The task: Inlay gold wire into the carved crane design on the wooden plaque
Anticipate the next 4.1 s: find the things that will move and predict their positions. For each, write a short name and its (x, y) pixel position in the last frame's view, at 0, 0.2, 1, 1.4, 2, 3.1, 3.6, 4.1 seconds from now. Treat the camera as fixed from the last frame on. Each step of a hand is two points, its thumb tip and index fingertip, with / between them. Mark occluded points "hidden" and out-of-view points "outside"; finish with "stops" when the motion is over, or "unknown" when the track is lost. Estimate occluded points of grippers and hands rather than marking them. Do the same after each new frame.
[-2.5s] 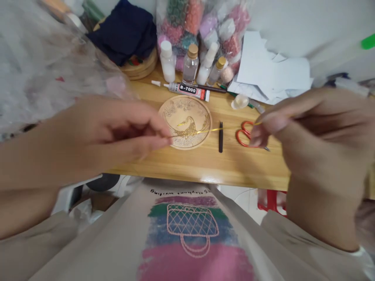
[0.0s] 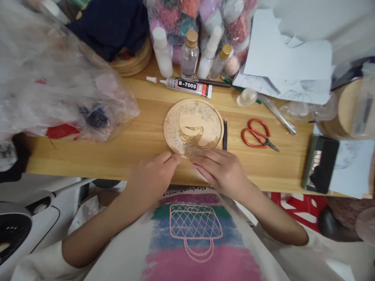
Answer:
black tweezers: (225, 136) (225, 136) (226, 137) (227, 133) (235, 137) (229, 134) (229, 137) (247, 152)
left hand: (168, 162)/(178, 156) (174, 163)/(180, 160) (180, 162)/(184, 161) (178, 158)/(177, 157) (175, 156)/(176, 160) stops
right hand: (193, 166)/(191, 163) (196, 164)/(195, 165) (222, 139)/(222, 136) (227, 145)/(226, 131) (232, 148)/(226, 128) (209, 150)/(219, 130) (209, 149)/(219, 134) (244, 145)/(231, 143)

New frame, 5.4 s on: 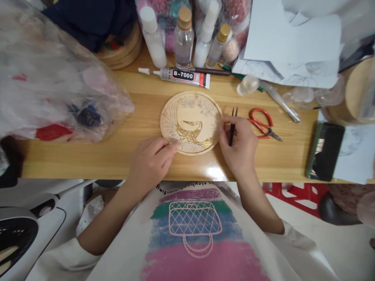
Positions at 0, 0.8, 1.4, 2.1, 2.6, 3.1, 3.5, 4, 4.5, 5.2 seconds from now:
black tweezers: (233, 127) (232, 134) (244, 151) (227, 160) (219, 154) (218, 153) (216, 150) (215, 148) (208, 156) (209, 157)
left hand: (174, 150)/(179, 147) (169, 144)/(173, 147) stops
right hand: (222, 131)/(219, 123) (221, 137)/(220, 128) (241, 143)/(227, 146) (209, 148)/(205, 142) (203, 150)/(205, 141) (202, 149)/(202, 142) (199, 148)/(196, 146) (197, 147)/(190, 145) (190, 150)/(187, 151) (191, 149)/(190, 150)

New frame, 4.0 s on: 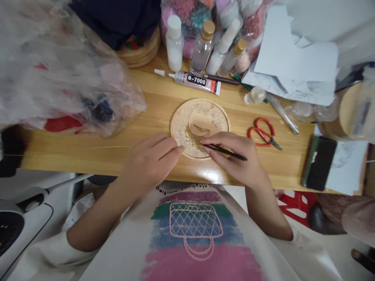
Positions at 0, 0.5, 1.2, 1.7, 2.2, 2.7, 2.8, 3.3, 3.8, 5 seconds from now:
black tweezers: (225, 151) (217, 159) (218, 160) (221, 156) (235, 125) (231, 148) (231, 149) (236, 154) (223, 152) (204, 147)
thin gold wire: (186, 147) (192, 148) (194, 148) (191, 146) (182, 147) (176, 139) (176, 137) (177, 136) (177, 136) (179, 138)
left hand: (179, 152)/(180, 156) (182, 153)/(186, 155) (185, 150)/(184, 156) (184, 149)/(183, 156) (178, 149)/(177, 153) (171, 141)/(174, 144) (170, 140)/(173, 142) (171, 138)/(170, 144) stops
right hand: (207, 149)/(201, 147) (199, 151)/(196, 152) (201, 151)/(199, 152) (208, 148)/(204, 149) (225, 121)/(223, 120) (224, 142)/(224, 139) (224, 143)/(224, 141) (226, 146)/(228, 143) (213, 148)/(212, 133) (189, 145)/(185, 141)

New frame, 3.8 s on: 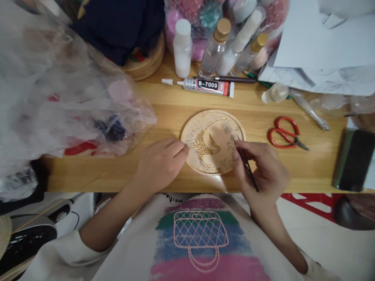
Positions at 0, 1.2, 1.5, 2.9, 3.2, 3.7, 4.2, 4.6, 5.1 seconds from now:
black tweezers: (247, 165) (223, 158) (222, 158) (221, 159) (220, 158) (220, 158) (215, 159) (211, 159) (211, 159)
thin gold wire: (191, 147) (193, 148) (193, 149) (194, 150) (194, 149) (189, 149) (176, 138) (177, 136) (176, 130)
left hand: (186, 149)/(182, 157) (186, 150)/(182, 157) (186, 150)/(183, 156) (187, 163)/(191, 152) (187, 164)/(193, 153) (184, 160)/(186, 152) (163, 135)/(168, 130) (166, 145)/(171, 135) (163, 136)/(170, 127)
right hand: (233, 158)/(232, 144) (205, 156)/(201, 153) (206, 157)/(201, 153) (206, 155)/(201, 156) (206, 155)/(201, 155) (206, 155)/(201, 155) (205, 155)/(200, 156) (204, 155)/(196, 155) (205, 155)/(196, 155)

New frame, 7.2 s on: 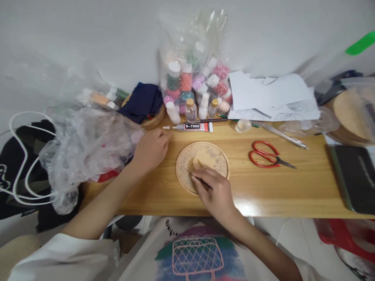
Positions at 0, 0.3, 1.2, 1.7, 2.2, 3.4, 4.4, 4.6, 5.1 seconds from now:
round wooden plaque with crane design: (203, 168) (203, 168) (203, 168) (203, 168) (202, 167) (199, 168) (203, 177) stops
black tweezers: (200, 180) (200, 180) (204, 183) (213, 184) (237, 158) (235, 184) (225, 214) stops
thin gold wire: (171, 140) (174, 135) (185, 175) (186, 175) (179, 172) (180, 166) (185, 166) stops
left hand: (165, 142)/(171, 139) (167, 137)/(171, 131) (181, 178)/(181, 179) (181, 178)/(183, 180) (175, 174)/(178, 175) (174, 169)/(177, 171) (179, 167)/(183, 169) stops
right hand: (196, 177)/(189, 178) (196, 178)/(190, 178) (196, 178)/(190, 178) (201, 181)/(197, 177) (223, 158)/(223, 155) (221, 182)/(219, 177) (213, 213)/(208, 208) stops

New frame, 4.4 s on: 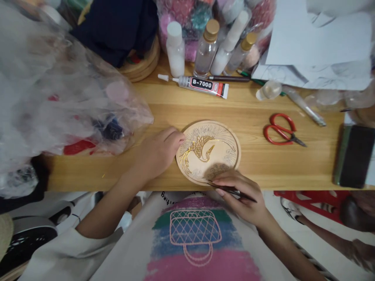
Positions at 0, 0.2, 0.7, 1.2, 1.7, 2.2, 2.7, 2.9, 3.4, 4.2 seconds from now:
black tweezers: (233, 191) (233, 191) (234, 190) (233, 189) (236, 186) (238, 182) (226, 162) (221, 154) (218, 152) (213, 160)
right hand: (217, 190)/(214, 186) (217, 190)/(213, 185) (218, 188)/(215, 184) (218, 187)/(215, 183) (220, 185)/(217, 181) (221, 179)/(219, 177) (209, 159)/(208, 158) (205, 151)/(202, 150) (202, 149)/(199, 149) (199, 155)/(193, 153)

